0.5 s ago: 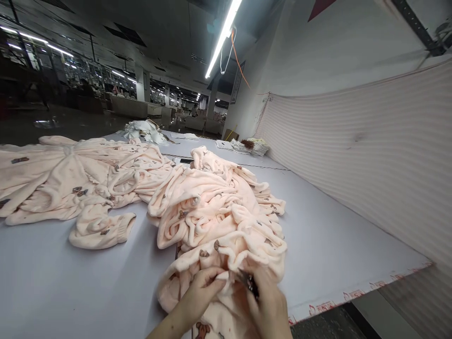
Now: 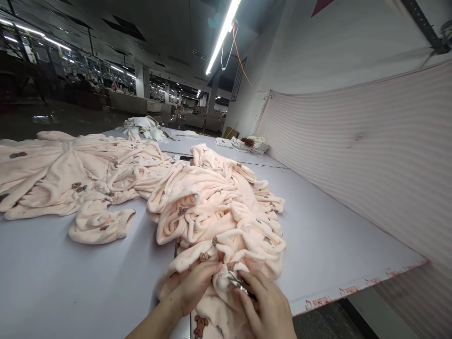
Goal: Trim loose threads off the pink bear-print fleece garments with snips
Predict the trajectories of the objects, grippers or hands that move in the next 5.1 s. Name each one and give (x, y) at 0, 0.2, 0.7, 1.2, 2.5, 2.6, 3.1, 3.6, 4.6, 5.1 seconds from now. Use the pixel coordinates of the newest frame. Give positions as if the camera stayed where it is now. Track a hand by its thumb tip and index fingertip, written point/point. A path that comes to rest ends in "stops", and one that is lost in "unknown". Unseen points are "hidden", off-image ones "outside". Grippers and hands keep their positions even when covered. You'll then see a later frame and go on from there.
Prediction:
black thread snips: (242, 285) (242, 280) (227, 322) (238, 274) (236, 322) (235, 321) (238, 303) (235, 308) outside (244, 289)
bundle of pink bear-print fleece garments: (218, 226) (218, 225) (219, 227) (218, 227) (216, 234) (216, 232) (218, 236) (219, 237) (217, 237) (221, 234)
right hand: (243, 290)/(239, 275) (242, 280)/(238, 270) (237, 327)/(226, 317) (230, 270)/(231, 287) (232, 327)/(227, 317) (225, 331)/(226, 310) (240, 306)/(235, 301) (234, 306)/(229, 300) outside (237, 291)/(230, 296)

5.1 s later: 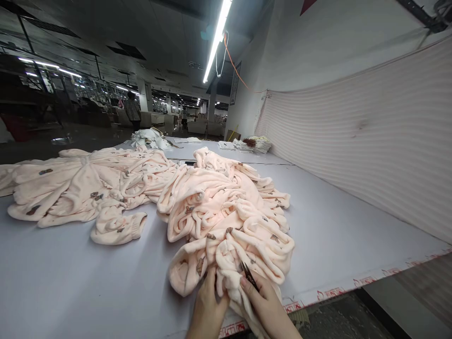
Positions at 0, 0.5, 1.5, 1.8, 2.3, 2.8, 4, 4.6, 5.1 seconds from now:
black thread snips: (249, 276) (250, 279) (246, 280) (247, 289) (243, 287) (248, 284) (285, 237) (275, 264) (289, 281)
bundle of pink bear-print fleece garments: (225, 228) (223, 228) (223, 232) (223, 231) (223, 231) (223, 231) (224, 229) (194, 224) (164, 219)
pink bear-print fleece garment: hidden hidden hidden hidden hidden hidden hidden (258, 219) (242, 235)
left hand: (227, 294)/(223, 274) (230, 292)/(229, 277) (221, 288)/(227, 292) (219, 274)/(228, 278) (222, 274)/(230, 278) (223, 274)/(234, 275) (238, 227)/(236, 232) unknown
right hand: (242, 277)/(237, 284) (242, 275)/(241, 288) (250, 286)/(243, 280) (243, 295)/(240, 282) (243, 290)/(238, 282) (246, 282)/(240, 281) (283, 233)/(275, 231) (271, 262)/(268, 254) (282, 277)/(278, 274)

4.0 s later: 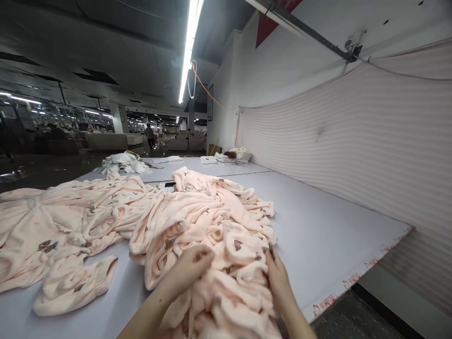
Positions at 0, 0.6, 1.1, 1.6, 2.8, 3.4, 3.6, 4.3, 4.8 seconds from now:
black thread snips: (271, 251) (266, 285) (281, 304) (283, 329) (264, 318) (268, 330) (271, 330) (258, 328) (268, 325)
bundle of pink bear-print fleece garments: (206, 259) (168, 260) (129, 261) stops
pink bear-print fleece garment: hidden (244, 236) (228, 260) (228, 264) (226, 261) (225, 259) (226, 259) (225, 261) (227, 263)
right hand: (268, 249)/(261, 246) (262, 283)/(257, 274) (273, 301)/(269, 298) (274, 322)/(270, 314) (252, 310)/(251, 309) (254, 322)/(258, 327) (265, 321)/(262, 317) (255, 335)/(250, 313) (256, 327)/(256, 317)

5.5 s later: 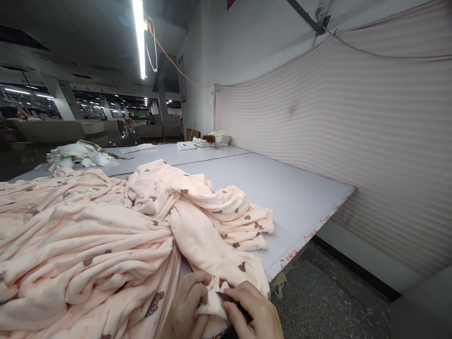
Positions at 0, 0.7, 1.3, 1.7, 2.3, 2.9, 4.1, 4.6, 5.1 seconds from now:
black thread snips: (232, 302) (270, 289) (253, 275) (243, 272) (240, 277) (245, 266) (240, 267) (250, 262) (262, 265)
pink bear-print fleece garment: (201, 245) (201, 245) (201, 240) (201, 238) (201, 236) (199, 232) (198, 233) (198, 234) (193, 237)
left hand: (202, 305)/(204, 309) (235, 299)/(242, 285) (223, 290)/(217, 270) (220, 276)/(227, 274) (219, 271)/(229, 268) (222, 261)/(231, 266) (217, 278)/(221, 268) unknown
right hand: (228, 302)/(220, 296) (256, 283)/(255, 269) (244, 269)/(245, 282) (238, 273)/(239, 274) (235, 278)/(230, 267) (239, 267)/(235, 257) (240, 270)/(234, 265) (243, 260)/(240, 259) (253, 265)/(251, 261)

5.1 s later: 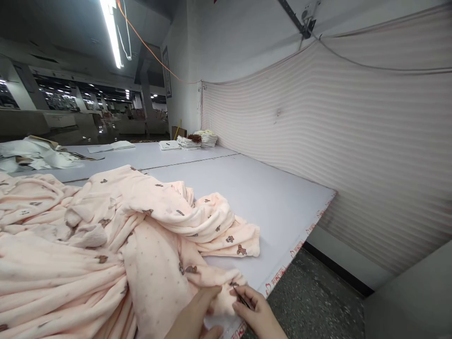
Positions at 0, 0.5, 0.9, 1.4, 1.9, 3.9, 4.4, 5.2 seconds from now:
black thread snips: (244, 300) (248, 295) (242, 296) (237, 315) (224, 304) hidden (268, 293) (255, 282)
left hand: (217, 333)/(223, 295) outside/(219, 300) (204, 282)/(202, 275) (214, 329)/(212, 309) unknown
right hand: (233, 303)/(231, 294) (242, 298)/(235, 291) (233, 290)/(234, 300) (228, 301)/(230, 295) (220, 306)/(218, 305) unknown

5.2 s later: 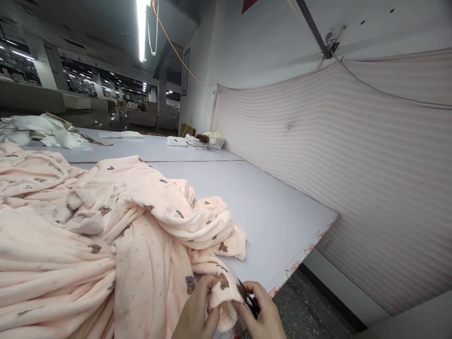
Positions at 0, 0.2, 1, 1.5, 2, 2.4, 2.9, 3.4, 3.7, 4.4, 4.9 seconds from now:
black thread snips: (249, 299) (242, 301) (237, 311) (248, 269) (250, 283) (240, 301) (234, 305) (228, 296) (225, 308) (225, 310) (236, 272)
pink bear-print fleece garment: (152, 266) (152, 267) (151, 265) (145, 267) (140, 269) stops
pink bear-print fleece garment: (189, 221) (189, 221) (189, 221) (190, 220) (187, 234) (185, 236) (181, 238) (179, 241) (177, 241) (175, 243) (177, 245)
left hand: (215, 304)/(222, 285) (210, 305)/(219, 283) (208, 293)/(224, 301) unknown
right hand: (237, 301)/(237, 293) (236, 304)/(234, 295) (228, 309)/(225, 296) (249, 276)/(244, 259) (235, 288)/(233, 290) (230, 301)/(230, 286) (227, 307)/(219, 296) (220, 293)/(222, 298) (220, 308)/(214, 296) (217, 312)/(216, 298) (229, 271)/(230, 272)

